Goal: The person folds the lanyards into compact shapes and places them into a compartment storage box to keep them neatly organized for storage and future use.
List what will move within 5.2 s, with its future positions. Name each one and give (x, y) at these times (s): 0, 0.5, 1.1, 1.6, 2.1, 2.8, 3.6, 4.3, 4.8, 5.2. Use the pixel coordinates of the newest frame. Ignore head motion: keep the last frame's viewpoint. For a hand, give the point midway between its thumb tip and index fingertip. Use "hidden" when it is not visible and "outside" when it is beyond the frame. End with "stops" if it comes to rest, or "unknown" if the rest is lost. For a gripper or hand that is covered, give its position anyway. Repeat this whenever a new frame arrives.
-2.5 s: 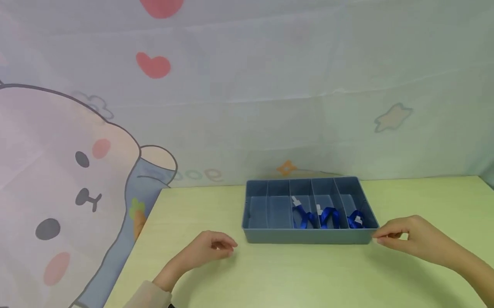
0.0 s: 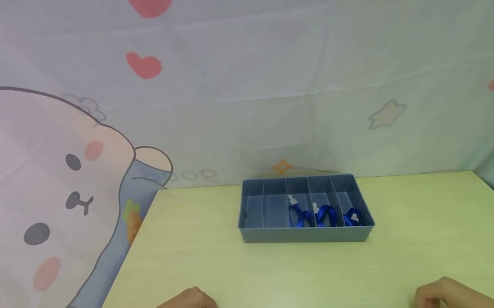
blue lanyard with white clip: hidden (316, 295) (315, 264) (310, 262) (311, 254) (314, 242) (322, 230) (329, 224) (331, 226) (335, 230)
left hand: outside (211, 291) (210, 258) (210, 251) (212, 252) (209, 242) (213, 230) (214, 216) (217, 213) (227, 209)
right hand: (410, 307) (409, 279) (407, 249) (402, 247) (404, 239) (410, 224) (423, 211) (435, 204) (439, 200) (435, 194)

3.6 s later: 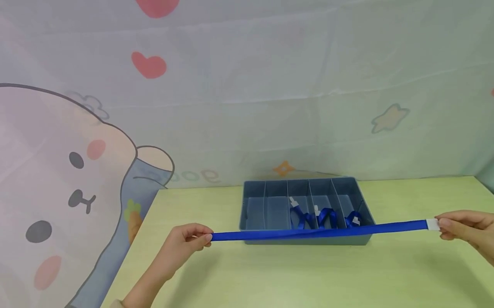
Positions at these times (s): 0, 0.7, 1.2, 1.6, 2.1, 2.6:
blue lanyard with white clip: (324, 233) (331, 226) (333, 228) (337, 232) (340, 251) (336, 256)
left hand: (214, 230) (215, 217) (219, 213) (229, 210) (247, 208) (266, 202)
right hand: (425, 215) (438, 207) (441, 204) (438, 197) (421, 187) (397, 187)

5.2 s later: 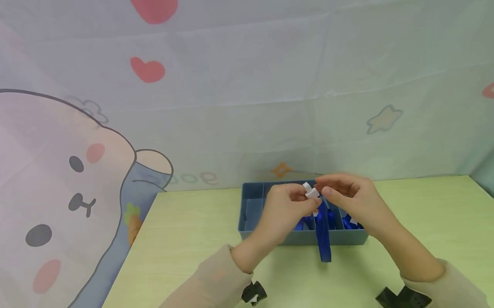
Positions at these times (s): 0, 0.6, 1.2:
blue lanyard with white clip: (323, 227) (327, 222) (313, 209)
left hand: (314, 198) (302, 188) (283, 178)
right hand: (313, 186) (309, 217) (322, 224)

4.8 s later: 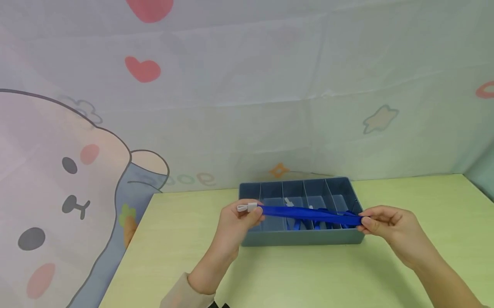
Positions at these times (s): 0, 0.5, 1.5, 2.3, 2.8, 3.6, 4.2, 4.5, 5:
blue lanyard with white clip: (307, 214) (308, 215) (312, 212) (312, 206) (317, 200) (318, 200) (318, 200) (318, 200) (316, 208)
left hand: (260, 205) (259, 207) (266, 204) (290, 202) (312, 203) (313, 207) (312, 207) (313, 207) (301, 204)
right hand: (353, 216) (354, 213) (357, 209) (331, 206) (316, 205) (315, 205) (312, 207) (311, 207) (319, 214)

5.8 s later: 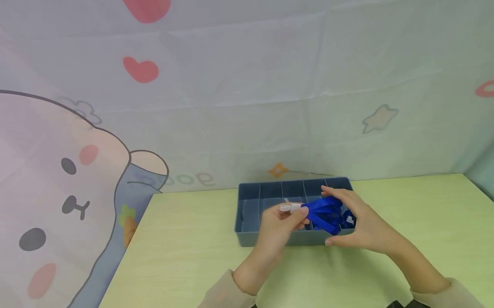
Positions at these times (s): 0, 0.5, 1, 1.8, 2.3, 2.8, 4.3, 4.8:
right hand: (317, 209) (321, 210) (329, 215) (331, 222) (335, 216) (335, 203) (329, 205) (329, 206)

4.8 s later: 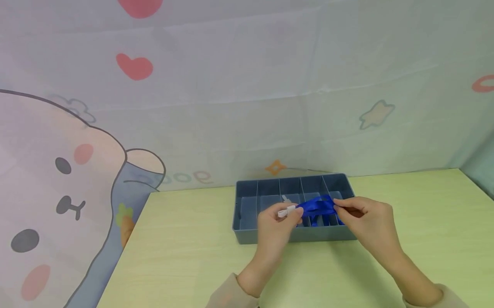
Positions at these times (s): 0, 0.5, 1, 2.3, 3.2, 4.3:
left hand: (297, 206) (304, 206) (311, 206) (309, 206) (308, 206) (301, 208)
right hand: (327, 203) (320, 204) (311, 203) (311, 203) (313, 201) (316, 205)

